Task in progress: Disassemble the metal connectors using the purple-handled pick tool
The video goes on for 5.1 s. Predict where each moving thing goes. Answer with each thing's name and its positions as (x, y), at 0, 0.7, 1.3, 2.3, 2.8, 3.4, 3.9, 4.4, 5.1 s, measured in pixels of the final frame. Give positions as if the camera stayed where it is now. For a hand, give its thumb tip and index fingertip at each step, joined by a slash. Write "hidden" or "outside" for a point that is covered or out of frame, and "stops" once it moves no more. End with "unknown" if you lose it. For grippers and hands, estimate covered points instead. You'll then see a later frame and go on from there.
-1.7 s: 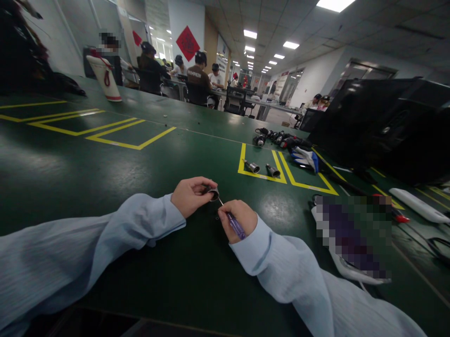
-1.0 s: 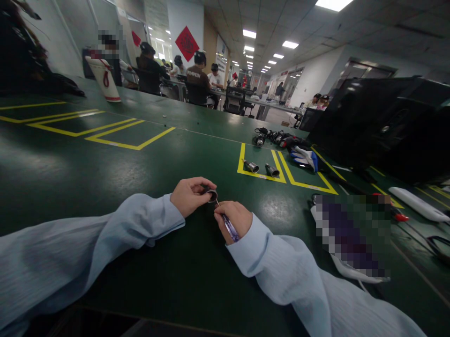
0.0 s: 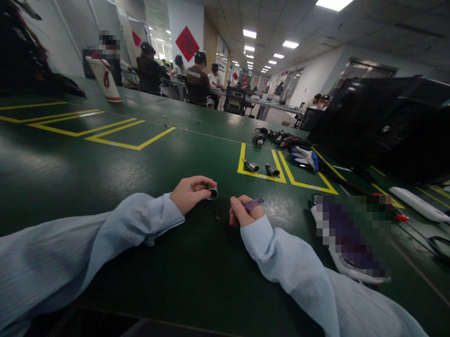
purple-handled pick tool: (245, 207) (238, 214) (231, 216) (230, 218) (242, 216) (230, 216) stops
right hand: (231, 197)/(231, 213) (226, 208)/(222, 212) (219, 212)/(215, 212) (218, 213)/(213, 213) (228, 209)/(224, 216) (219, 212)/(214, 212) stops

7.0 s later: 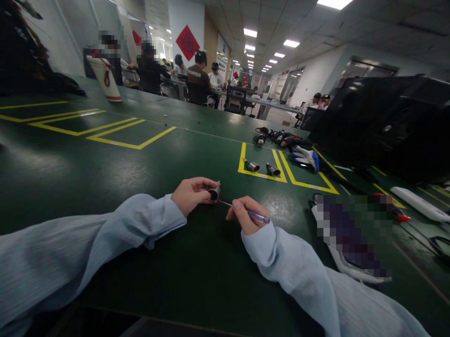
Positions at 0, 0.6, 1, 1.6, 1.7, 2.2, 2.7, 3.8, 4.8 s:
purple-handled pick tool: (248, 213) (238, 213) (235, 215) (235, 216) (235, 216) (234, 218) (233, 219) (254, 182) (241, 172)
cylindrical metal connector: (214, 193) (215, 194) (216, 195) (216, 194) (215, 195) (215, 195) (214, 195) (193, 154) (187, 151)
cylindrical metal connector: (252, 167) (252, 167) (252, 167) (252, 167) (252, 167) (252, 167) (252, 167) (252, 167) (236, 169)
left hand: (217, 196)/(219, 186) (220, 198)/(221, 184) (222, 197)/(222, 185) (221, 196)/(221, 184) (221, 196)/(221, 185) (221, 195)/(222, 186) (219, 195)/(221, 187) (194, 155)/(197, 145) (226, 218)/(235, 216)
right hand: (233, 202)/(228, 216) (225, 205)/(220, 210) (223, 208)/(218, 211) (223, 208)/(218, 213) (222, 209)/(217, 214) (220, 211)/(217, 215) (220, 212)/(217, 216) (247, 173)/(243, 175) (235, 175)/(242, 172)

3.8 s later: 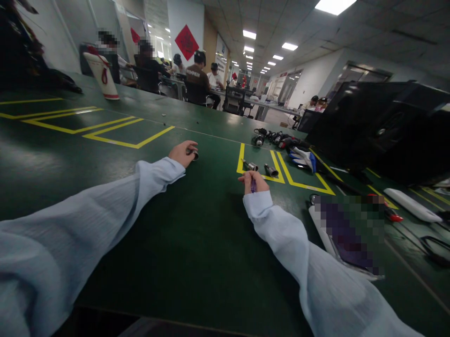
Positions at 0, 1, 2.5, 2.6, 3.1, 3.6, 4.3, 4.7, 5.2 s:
purple-handled pick tool: (253, 183) (240, 172) hidden (235, 212) (254, 209) (251, 208) (241, 214) (234, 223) (230, 225)
cylindrical metal connector: (251, 167) (235, 169) (217, 199) (215, 195) (211, 192) (212, 195) stops
left hand: (194, 155)/(197, 145) (226, 217)/(235, 215) (209, 209)/(225, 203) (210, 205)/(222, 194) (209, 199)/(216, 184) (211, 201)/(217, 186) (214, 200)/(217, 187) (214, 201)/(214, 190) (214, 200)/(214, 190)
right hand: (246, 173)/(242, 176) (234, 175)/(242, 172) unknown

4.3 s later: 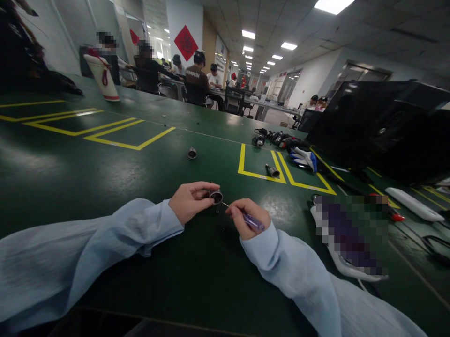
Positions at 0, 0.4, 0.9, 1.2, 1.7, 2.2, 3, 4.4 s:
purple-handled pick tool: (245, 215) (237, 224) (234, 227) (233, 227) (246, 212) (253, 212) (236, 221) (232, 224)
left hand: (217, 202)/(219, 188) (217, 202)/(217, 191) (217, 201)/(217, 191) (217, 201)/(217, 191) (214, 198)/(214, 187) (215, 201)/(216, 188) (215, 202)/(213, 190) (215, 199)/(209, 191)
right hand: (233, 209)/(228, 214) (226, 216)/(223, 219) (224, 219)/(220, 222) (222, 219)/(218, 222) (232, 205)/(232, 217) (236, 203)/(236, 220) (224, 216)/(221, 216) (221, 220)/(218, 220)

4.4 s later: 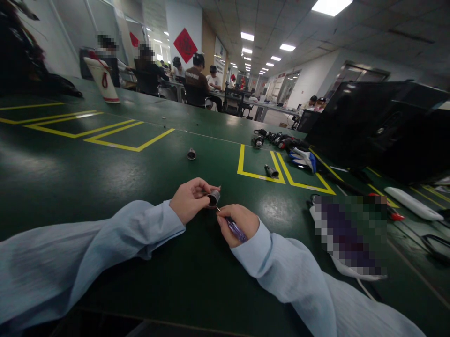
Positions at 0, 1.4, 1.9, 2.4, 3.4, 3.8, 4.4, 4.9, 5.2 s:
purple-handled pick tool: (231, 225) (268, 194) (283, 209) (313, 236) (253, 213) (250, 220) (262, 211) (246, 229) (244, 229)
cylindrical metal connector: (214, 198) (213, 205) (212, 207) (212, 207) (215, 205) (216, 206) (214, 193) (219, 200) (220, 200)
left hand: (214, 200)/(209, 192) (213, 210)/(222, 202) (212, 211)/(222, 203) (211, 213)/(222, 204) (213, 209)/(223, 201) (216, 209)/(225, 202) (213, 198)/(219, 184) (222, 207)/(224, 191) (223, 208)/(225, 194)
right hand: (221, 220)/(217, 220) (258, 181)/(247, 185) unknown

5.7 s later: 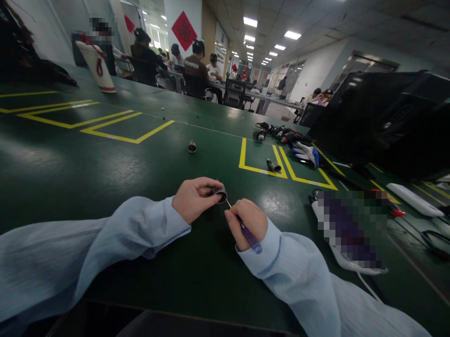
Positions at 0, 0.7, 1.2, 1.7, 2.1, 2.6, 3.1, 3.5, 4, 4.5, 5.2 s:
purple-handled pick tool: (243, 227) (254, 220) (246, 204) (246, 202) (245, 207) (242, 213) (249, 224) (261, 234) (271, 205) (262, 203) (256, 198)
cylindrical metal connector: (219, 195) (214, 193) (170, 146) (185, 143) stops
cylindrical metal connector: (274, 167) (274, 167) (274, 167) (274, 167) (274, 167) (274, 167) (281, 167) (256, 175) (210, 187) (207, 182) (209, 192)
left hand: (225, 199)/(224, 187) (218, 194)/(219, 186) (172, 144)/(171, 135) (181, 141)/(181, 128) (225, 255)/(213, 254) (261, 178)/(244, 187) (277, 171)/(286, 167) (256, 183)/(262, 175) (211, 204)/(224, 202) (207, 196)/(221, 196) (206, 196)/(219, 191)
right hand: (229, 215)/(231, 224) (235, 208)/(235, 216) (233, 199)/(229, 205) (230, 202)/(227, 209) (229, 205)/(229, 208) (223, 211)/(223, 212) (227, 212)/(241, 226) (238, 223)/(257, 236) (251, 191)/(258, 213) (250, 193)/(243, 202) (248, 187)/(255, 199)

